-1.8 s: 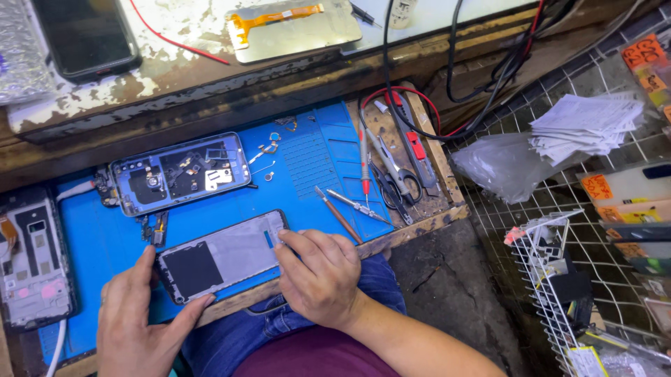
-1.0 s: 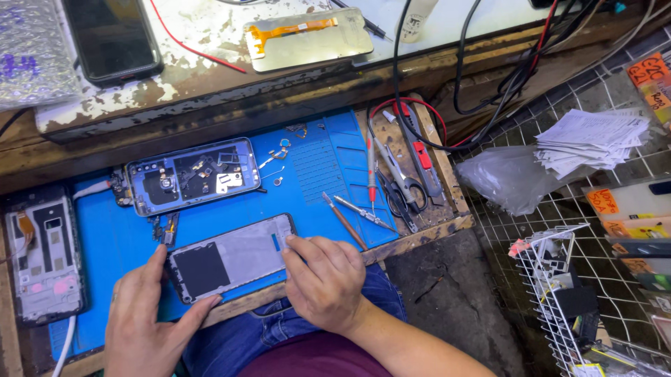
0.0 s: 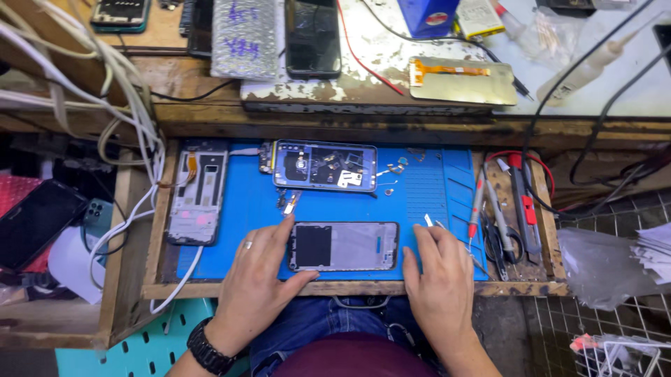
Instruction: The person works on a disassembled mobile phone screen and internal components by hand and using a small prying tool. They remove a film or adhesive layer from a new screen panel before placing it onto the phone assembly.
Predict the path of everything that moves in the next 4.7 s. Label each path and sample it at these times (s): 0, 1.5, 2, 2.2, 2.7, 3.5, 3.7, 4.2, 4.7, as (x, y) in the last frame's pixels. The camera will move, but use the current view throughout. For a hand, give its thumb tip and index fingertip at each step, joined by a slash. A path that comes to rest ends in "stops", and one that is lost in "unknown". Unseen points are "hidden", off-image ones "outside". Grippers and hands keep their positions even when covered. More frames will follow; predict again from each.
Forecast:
silver phone frame with black patch: (344, 246) (342, 240) (358, 252) stops
brown-handled prying tool: (435, 236) hidden (341, 253) hidden hidden hidden hidden hidden hidden
left hand: (313, 275)/(288, 213) (325, 272)/(298, 211) (324, 288)/(309, 225) (324, 284)/(310, 223) (324, 287)/(311, 224) (323, 283)/(310, 224) (324, 285)/(309, 226) stops
right hand: (408, 253)/(419, 228) (377, 223)/(375, 196) (342, 269)/(327, 253) (337, 275)/(325, 257) (331, 278)/(318, 261) stops

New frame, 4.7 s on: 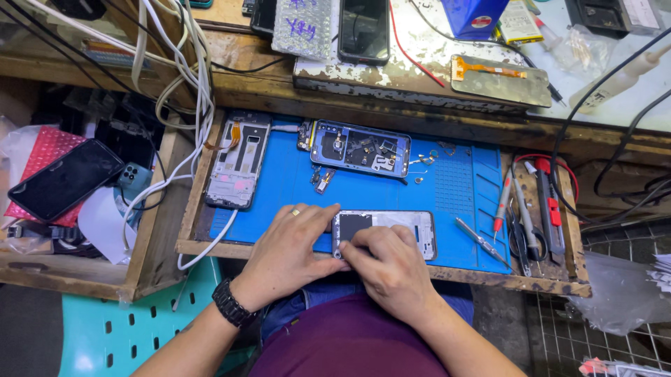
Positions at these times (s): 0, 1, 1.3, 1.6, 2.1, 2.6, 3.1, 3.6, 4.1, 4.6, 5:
silver phone frame with black patch: (385, 235) (384, 234) (385, 234) (384, 234) (384, 232) (385, 234) (384, 236) (384, 248) (407, 267) (426, 249) (426, 238)
brown-handled prying tool: hidden hidden hidden hidden hidden hidden (405, 241) (417, 230) (468, 232) (498, 291) (484, 321)
left hand: (344, 268)/(336, 205) (344, 268)/(336, 206) (347, 269)/(338, 204) (345, 271)/(338, 205) (344, 268)/(337, 204) (347, 270)/(338, 204) (348, 272)/(338, 208) (363, 299)/(357, 236) (389, 321)/(390, 290) (439, 313)/(437, 265) (443, 299)/(435, 258)
right hand: (354, 261)/(342, 242) (356, 263)/(343, 244) (359, 264)/(346, 247) (356, 260)/(343, 240) (356, 263)/(343, 245) (362, 268)/(350, 252) (406, 253)/(398, 233) (419, 236)/(415, 220) (466, 239)/(471, 209) (481, 286)/(484, 268) (468, 303)/(475, 291)

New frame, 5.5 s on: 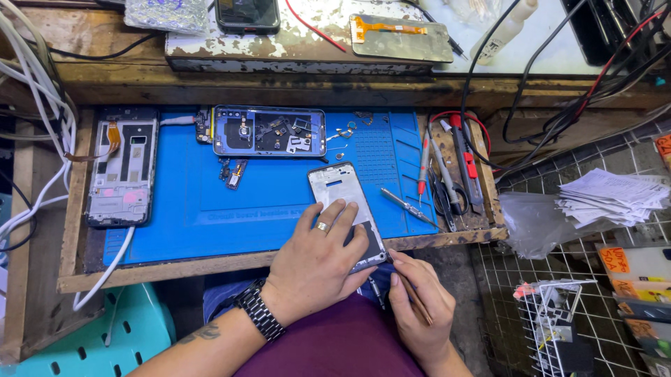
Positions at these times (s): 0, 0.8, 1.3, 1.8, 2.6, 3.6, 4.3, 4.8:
brown-handled prying tool: (411, 292) (402, 283) (402, 280) (399, 277) (397, 264) (396, 255) (391, 225) (390, 228)
right hand: (396, 274)/(397, 262) (386, 266)/(389, 253) (382, 258)/(385, 246) (382, 255)/(384, 243) (383, 250)/(385, 239) (380, 239)/(380, 227) (376, 218)/(376, 208) (374, 214)/(372, 200)

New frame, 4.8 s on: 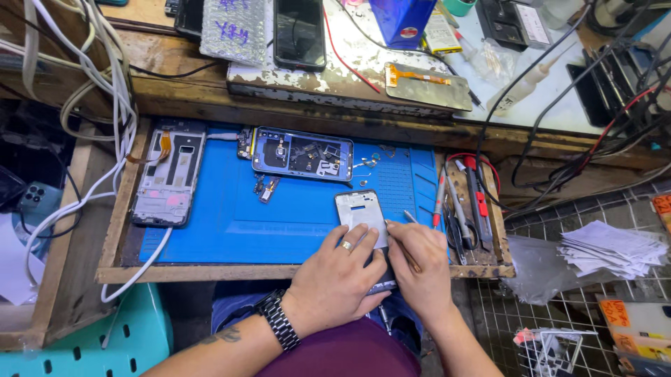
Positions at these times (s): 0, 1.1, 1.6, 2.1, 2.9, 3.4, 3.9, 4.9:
silver phone frame with black patch: (366, 240) (367, 239) (368, 238) (368, 238) (367, 238) (368, 239) (367, 241) (365, 256)
brown-handled prying tool: (405, 250) (397, 220) (401, 204) (405, 198) (401, 205) (410, 196) (394, 207) (407, 212)
left hand: (384, 298)/(376, 259) (383, 296)/(373, 260) (383, 297)/(375, 255) (385, 295)/(378, 254) (384, 295)/(377, 253) (385, 296)/(377, 254) (381, 299)/(376, 256) (379, 318)/(371, 268)
right hand: (391, 236)/(390, 223) (382, 210)/(381, 200) (387, 202)/(381, 193) (386, 197)/(384, 187) (382, 203)/(377, 194) (391, 195)/(389, 182) (380, 205)/(378, 195) (389, 213)/(388, 207)

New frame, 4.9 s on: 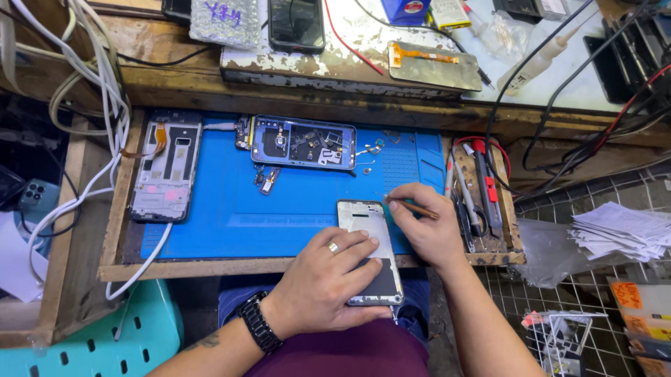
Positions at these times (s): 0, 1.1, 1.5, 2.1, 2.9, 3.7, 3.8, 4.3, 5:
silver phone frame with black patch: (369, 252) (367, 257) (366, 258) (366, 259) (364, 259) (353, 259) stops
brown-handled prying tool: (412, 206) (398, 213) (398, 205) (423, 216) (415, 213) (411, 204) (407, 201) (398, 199) (374, 205)
left hand: (385, 315)/(375, 265) (384, 324)/(374, 270) (382, 326)/(372, 272) (377, 324)/(370, 273) (374, 326)/(368, 274) (352, 328)/(362, 277) stops
right hand: (393, 207)/(393, 201) (384, 215)/(380, 204) (385, 205)/(381, 193) (405, 214)/(399, 209) (395, 211)/(393, 207) (393, 207)/(387, 204) (394, 206)/(389, 204) (379, 204)/(373, 201) (357, 208)/(353, 205)

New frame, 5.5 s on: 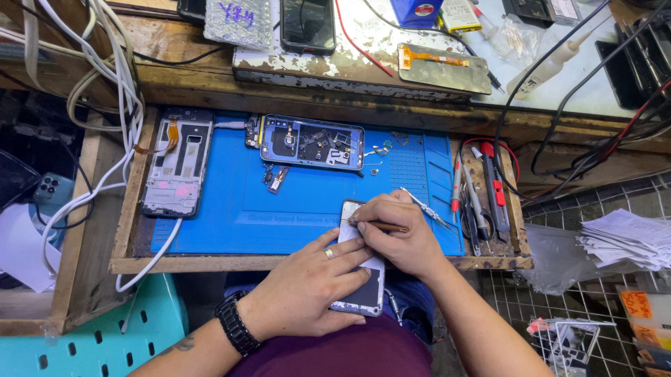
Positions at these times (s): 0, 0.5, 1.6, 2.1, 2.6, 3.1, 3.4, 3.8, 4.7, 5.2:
brown-handled prying tool: (381, 225) (379, 227) (381, 210) (375, 211) (375, 228) (371, 254) (376, 270) (374, 281) (370, 302) (447, 252)
left hand: (356, 324)/(362, 281) (361, 323)/(341, 216) (345, 281)/(331, 196) (339, 284)/(329, 195) (340, 285)/(333, 197) (339, 282)/(339, 210) (338, 282)/(339, 210) (330, 323)/(340, 213) (325, 322)/(341, 212) (367, 324)/(343, 231)
right hand: (361, 226)/(358, 222) (363, 231)/(358, 223) (362, 211)/(356, 205) (356, 212)/(351, 206) (355, 228)/(351, 222) (355, 256)/(351, 249) (356, 269)/(350, 262) (353, 281)/(347, 273) (347, 308)/(347, 305) (430, 247)/(427, 228)

